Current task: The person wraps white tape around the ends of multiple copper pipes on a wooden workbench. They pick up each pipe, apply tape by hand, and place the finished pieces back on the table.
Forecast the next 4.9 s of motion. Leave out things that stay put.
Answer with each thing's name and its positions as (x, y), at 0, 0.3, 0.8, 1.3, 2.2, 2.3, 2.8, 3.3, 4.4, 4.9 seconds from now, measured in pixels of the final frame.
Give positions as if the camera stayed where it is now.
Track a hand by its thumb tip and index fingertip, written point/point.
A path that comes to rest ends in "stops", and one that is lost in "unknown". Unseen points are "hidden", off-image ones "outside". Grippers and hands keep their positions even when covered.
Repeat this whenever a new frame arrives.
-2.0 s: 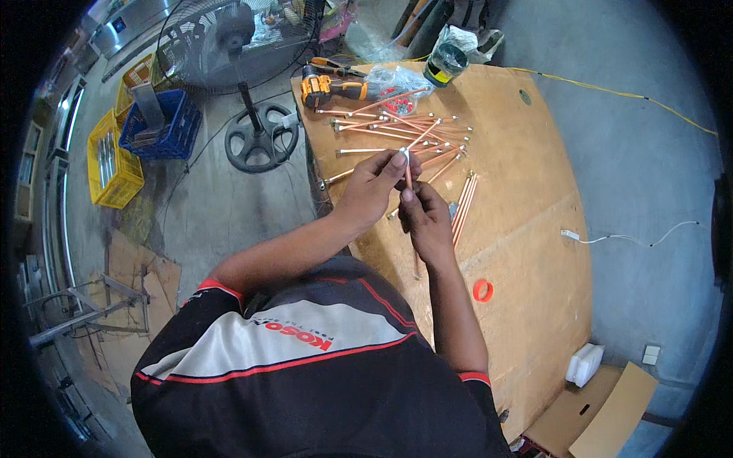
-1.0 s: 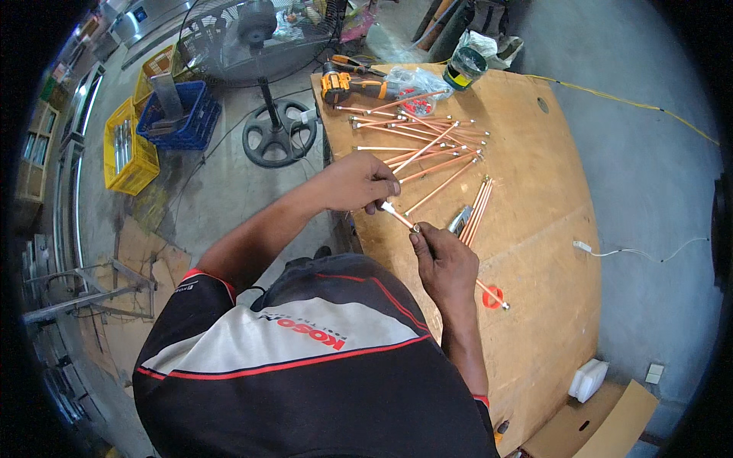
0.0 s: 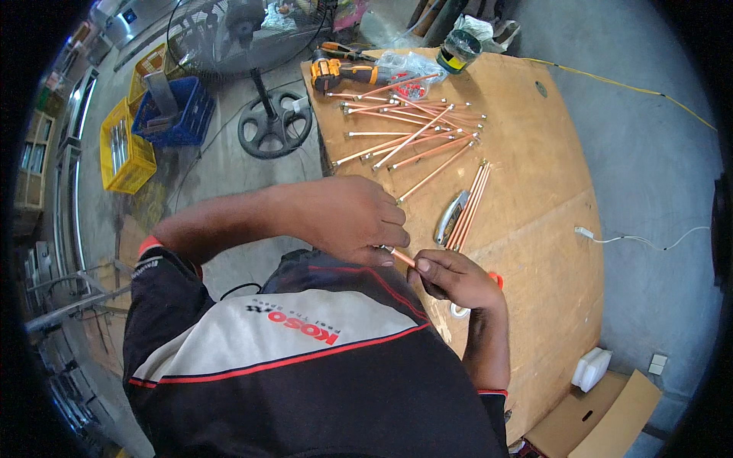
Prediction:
copper pipe with end nuts: (410, 262) (414, 275) (442, 297) (446, 182) (470, 164) stops
copper pipe with end nuts: (474, 208) (474, 208) (474, 208) (474, 208) (499, 221) (469, 245) (491, 301) (489, 344) (511, 361) (508, 365)
white tape roll: (459, 310) (459, 310) (459, 310) (459, 310) (459, 310) (459, 310) (457, 303) (455, 328) (470, 331) (476, 329)
left hand: (384, 262)/(388, 242) (380, 274)/(374, 247) (364, 277)/(351, 255) (366, 185)/(366, 169) (428, 234)/(428, 221) (444, 214)/(445, 207) (453, 272)/(450, 266) (465, 324)/(465, 310) (471, 330)/(470, 320) (469, 341)/(467, 336)
right hand: (417, 261)/(413, 282) (421, 276)/(417, 291) (409, 291)/(412, 285) (437, 199)/(434, 195) (453, 250)/(454, 251) (424, 260)/(428, 257) (446, 304)/(455, 304) (439, 337)/(446, 329) (456, 329)/(454, 321) (455, 334)/(458, 327)

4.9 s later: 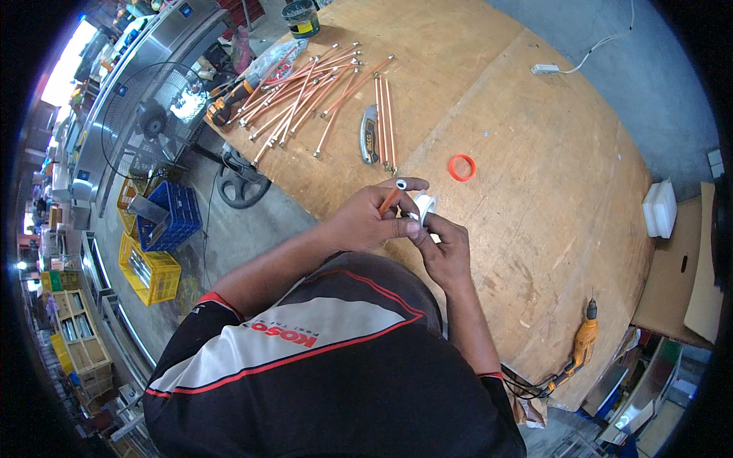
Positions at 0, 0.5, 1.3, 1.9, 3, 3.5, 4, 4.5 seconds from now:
copper pipe with end nuts: (383, 208) (375, 208) (371, 203) (340, 218) (344, 221) (353, 211) (332, 215) (320, 211)
white tape roll: (421, 211) (413, 215) (441, 195) (459, 197) (458, 212) (434, 218) (443, 204) (440, 221)
left hand: (415, 227)/(414, 224) (413, 219)/(412, 215) (402, 195)/(401, 171) (407, 218)/(422, 168) (416, 217)/(432, 196) (414, 194)/(424, 184) (411, 238)/(419, 231) (396, 238)/(402, 233)
right hand: (407, 231)/(413, 223) (414, 219)/(420, 193) (430, 206)/(429, 197) (446, 205)/(447, 198) (447, 216)/(448, 209) (430, 225)/(437, 211) (426, 227)/(430, 197) (443, 259)/(416, 226)

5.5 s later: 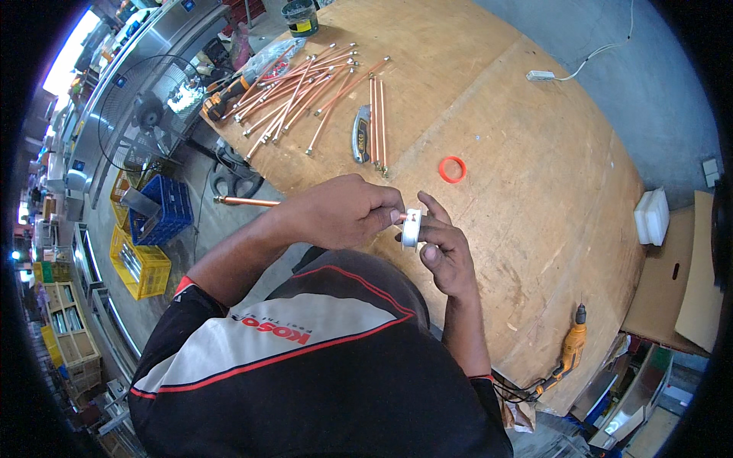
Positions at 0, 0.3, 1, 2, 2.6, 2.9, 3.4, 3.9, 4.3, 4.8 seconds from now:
copper pipe with end nuts: (312, 208) (310, 215) (314, 217) (312, 223) (316, 219) (321, 219) (323, 218) (325, 224) (319, 226) (326, 223)
left hand: (395, 220)/(393, 219) (395, 241)/(392, 240) (396, 214)/(392, 217) (396, 240)/(388, 239) (394, 214)/(394, 216) (398, 212)/(395, 214) (397, 205)/(395, 202) (403, 220)/(397, 221) (399, 225)/(393, 224) (403, 210)/(400, 212)
right hand: (413, 254)/(399, 237) (412, 251)/(399, 229) (428, 268)/(399, 247) (438, 247)/(404, 220) (445, 260)/(400, 235) (415, 256)/(404, 237) (410, 254)/(406, 240) (410, 239)/(408, 230) (427, 254)/(405, 230) (426, 266)/(408, 244)

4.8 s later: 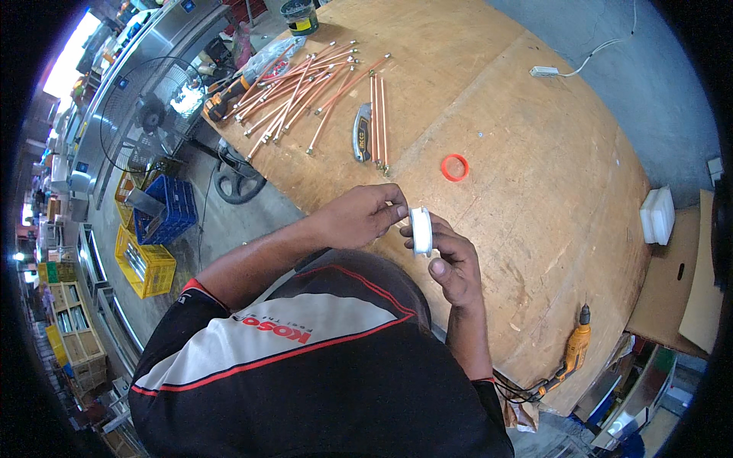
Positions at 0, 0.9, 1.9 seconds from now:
white tape roll: (421, 231) (409, 219) (415, 213)
left hand: (403, 210)/(400, 212) (399, 237)/(394, 235) (400, 230)/(391, 234)
right hand: (425, 269)/(407, 245) (429, 228)/(403, 223) (428, 236)/(410, 219)

